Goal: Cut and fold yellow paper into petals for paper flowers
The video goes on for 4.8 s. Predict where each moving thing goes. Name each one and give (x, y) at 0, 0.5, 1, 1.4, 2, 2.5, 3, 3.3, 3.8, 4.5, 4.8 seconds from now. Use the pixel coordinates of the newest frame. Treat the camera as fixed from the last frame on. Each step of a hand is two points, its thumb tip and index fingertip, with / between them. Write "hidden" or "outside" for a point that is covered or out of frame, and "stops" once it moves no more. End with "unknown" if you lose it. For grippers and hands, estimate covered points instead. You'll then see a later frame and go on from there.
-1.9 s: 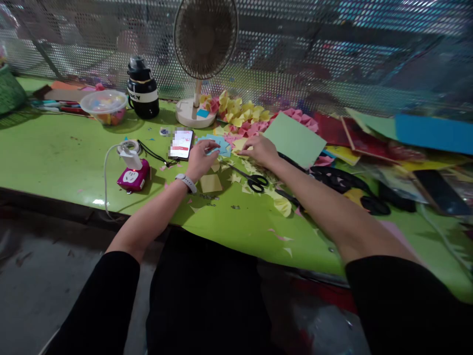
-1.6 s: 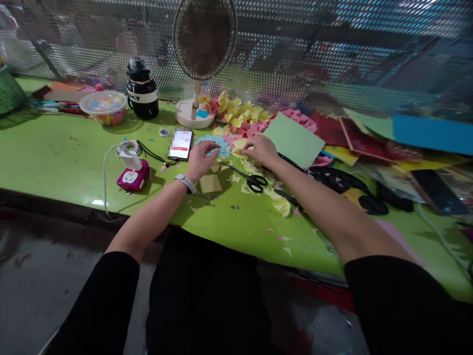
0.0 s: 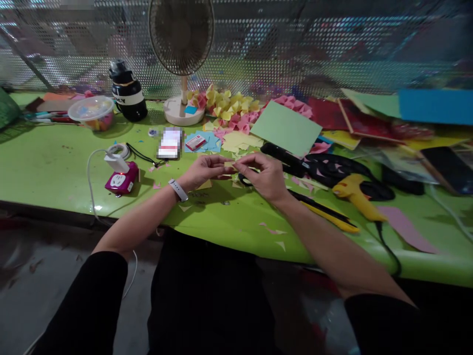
left hand: (232, 169)/(233, 163) (232, 170)/(234, 164) (232, 169)/(235, 160) (232, 170)/(232, 161) (230, 166)/(229, 156) (222, 164)/(221, 152) (226, 158)/(221, 163) (228, 169)/(222, 170) (231, 172)/(231, 161) (231, 174)/(232, 163) (231, 176)/(233, 163)
right hand: (234, 166)/(236, 166) (234, 165)/(239, 166) (235, 164)/(245, 174) (233, 166)/(244, 176) (233, 170)/(240, 176) (235, 165)/(242, 172) (236, 172)/(235, 167) (236, 174)/(231, 174) (233, 169)/(236, 171) (232, 171)/(237, 173) (232, 166)/(240, 174)

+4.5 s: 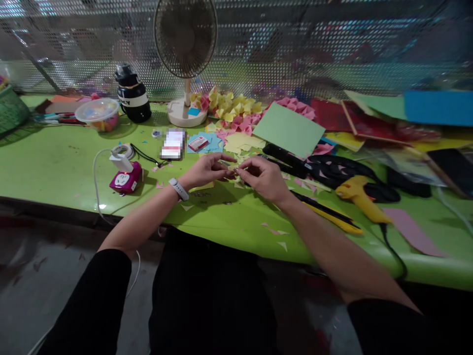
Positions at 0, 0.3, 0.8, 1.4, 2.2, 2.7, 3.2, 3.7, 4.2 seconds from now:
small yellow paper piece: (232, 169) (235, 170) (235, 170) (227, 158) (223, 155) (223, 148) stops
black-handled scissors: (246, 178) (246, 178) (246, 178) (246, 178) (250, 170) (243, 163) (240, 168) stops
left hand: (233, 174)/(234, 163) (233, 176)/(235, 164) (237, 174)/(233, 174) (227, 157)/(224, 161) (222, 154)/(219, 157) (222, 150)/(218, 154) (223, 151)/(218, 154) stops
right hand: (234, 171)/(239, 174) (235, 166)/(242, 174) (236, 166)/(243, 176) (250, 155)/(254, 165) (254, 180)/(259, 175) (239, 175)/(248, 172) (236, 178)/(244, 177) stops

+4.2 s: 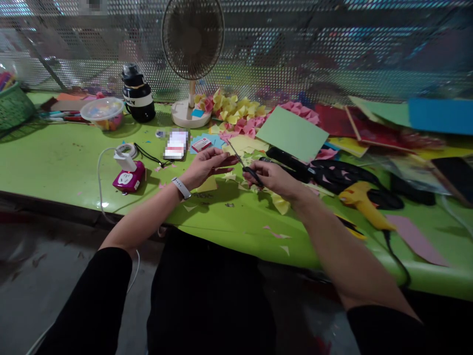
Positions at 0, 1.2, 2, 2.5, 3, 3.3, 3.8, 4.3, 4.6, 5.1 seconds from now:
small yellow paper piece: (228, 151) (229, 155) (227, 155) (223, 153) (220, 155) (217, 152) (214, 142) (221, 147) (232, 159) (228, 158)
left hand: (229, 154)/(222, 159) (227, 155)/(225, 159) (224, 154)/(224, 157) (221, 149)/(221, 154) (218, 150)/(220, 148) (213, 156)/(219, 145) (211, 144)/(210, 141) (218, 147)/(220, 145) (209, 160)/(207, 153) (222, 159)/(223, 153)
right hand: (239, 178)/(249, 179) (238, 176)/(248, 180) (237, 176)/(249, 182) (243, 172)/(256, 173) (250, 172)/(257, 170) (251, 174)/(259, 173) (248, 170)/(254, 169) (218, 149)/(225, 150) (229, 157)/(236, 157) (231, 163)/(233, 156)

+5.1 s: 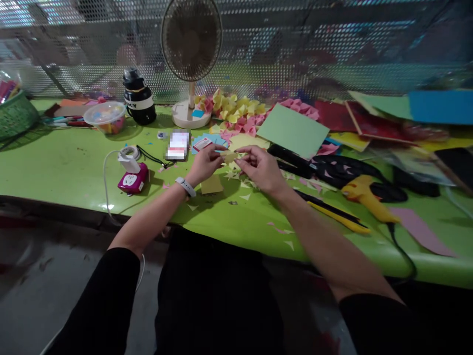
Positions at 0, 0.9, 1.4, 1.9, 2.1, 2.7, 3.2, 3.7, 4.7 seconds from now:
small yellow paper piece: (230, 157) (236, 158) (236, 165) (237, 165) (236, 165) (235, 164) (234, 163) (230, 161) (218, 157)
large black stapler: (291, 162) (291, 162) (291, 162) (291, 162) (291, 162) (291, 162) (291, 162) (285, 158) (248, 166)
left hand: (224, 158)/(225, 152) (230, 158)/(229, 153) (232, 161)/(230, 163) (234, 162)/(230, 164) (234, 162)/(230, 163) (231, 165)/(228, 164) (230, 164)/(227, 163) (224, 162)/(221, 161) (212, 156)/(209, 156)
right hand: (233, 161)/(235, 155) (237, 157)/(244, 162) (235, 163)/(241, 163) (236, 163)/(239, 162) (236, 163)/(239, 162) (236, 164)/(239, 161) (235, 165)/(237, 160) (276, 161)/(278, 152) (247, 169)/(240, 161)

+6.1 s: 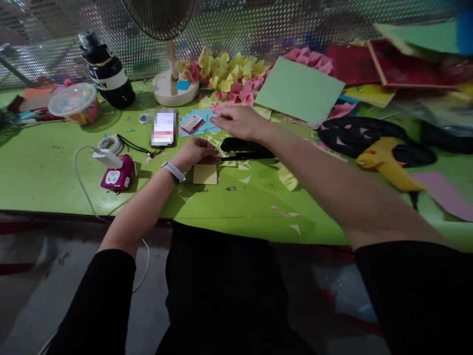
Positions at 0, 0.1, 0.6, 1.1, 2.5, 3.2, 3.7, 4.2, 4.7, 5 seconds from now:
large black stapler: (245, 149) (245, 149) (237, 153) (237, 151) (238, 153) (236, 152) (235, 150) (235, 150) (243, 147) (254, 138)
left hand: (222, 152)/(215, 151) (223, 152)/(215, 151) (221, 153)/(215, 150) (220, 153)/(215, 151) (222, 155)/(216, 151) (223, 118)/(221, 119) (246, 128)/(247, 141) (226, 120)/(229, 118) (220, 155)/(219, 150) (220, 150)/(218, 143)

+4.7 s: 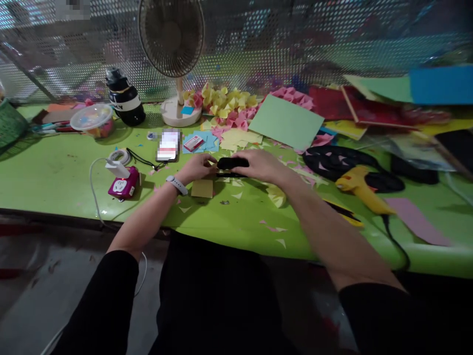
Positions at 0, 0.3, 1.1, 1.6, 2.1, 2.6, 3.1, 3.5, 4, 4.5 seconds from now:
small yellow paper piece: (213, 165) (222, 163) (225, 159) (225, 159) (223, 159) (223, 159) (223, 160) (224, 160) (227, 163) (227, 163)
large black stapler: (238, 167) (247, 159) (275, 157) stops
left hand: (219, 171)/(218, 166) (219, 167)/(218, 161) (223, 161)/(225, 153) (223, 158)/(223, 148) (222, 158)/(221, 149) (222, 158)/(221, 150) (222, 158)/(221, 150) (222, 159)/(222, 150) (226, 161)/(225, 148) (228, 160)/(227, 148)
right hand: (231, 171)/(228, 165) (240, 160)/(235, 157) (231, 166)/(229, 157) (228, 165)/(235, 155) (229, 163)/(232, 161) (228, 165)/(232, 161) (229, 166)/(232, 162) (229, 167)/(232, 162) (229, 170)/(231, 157) (227, 172)/(226, 164)

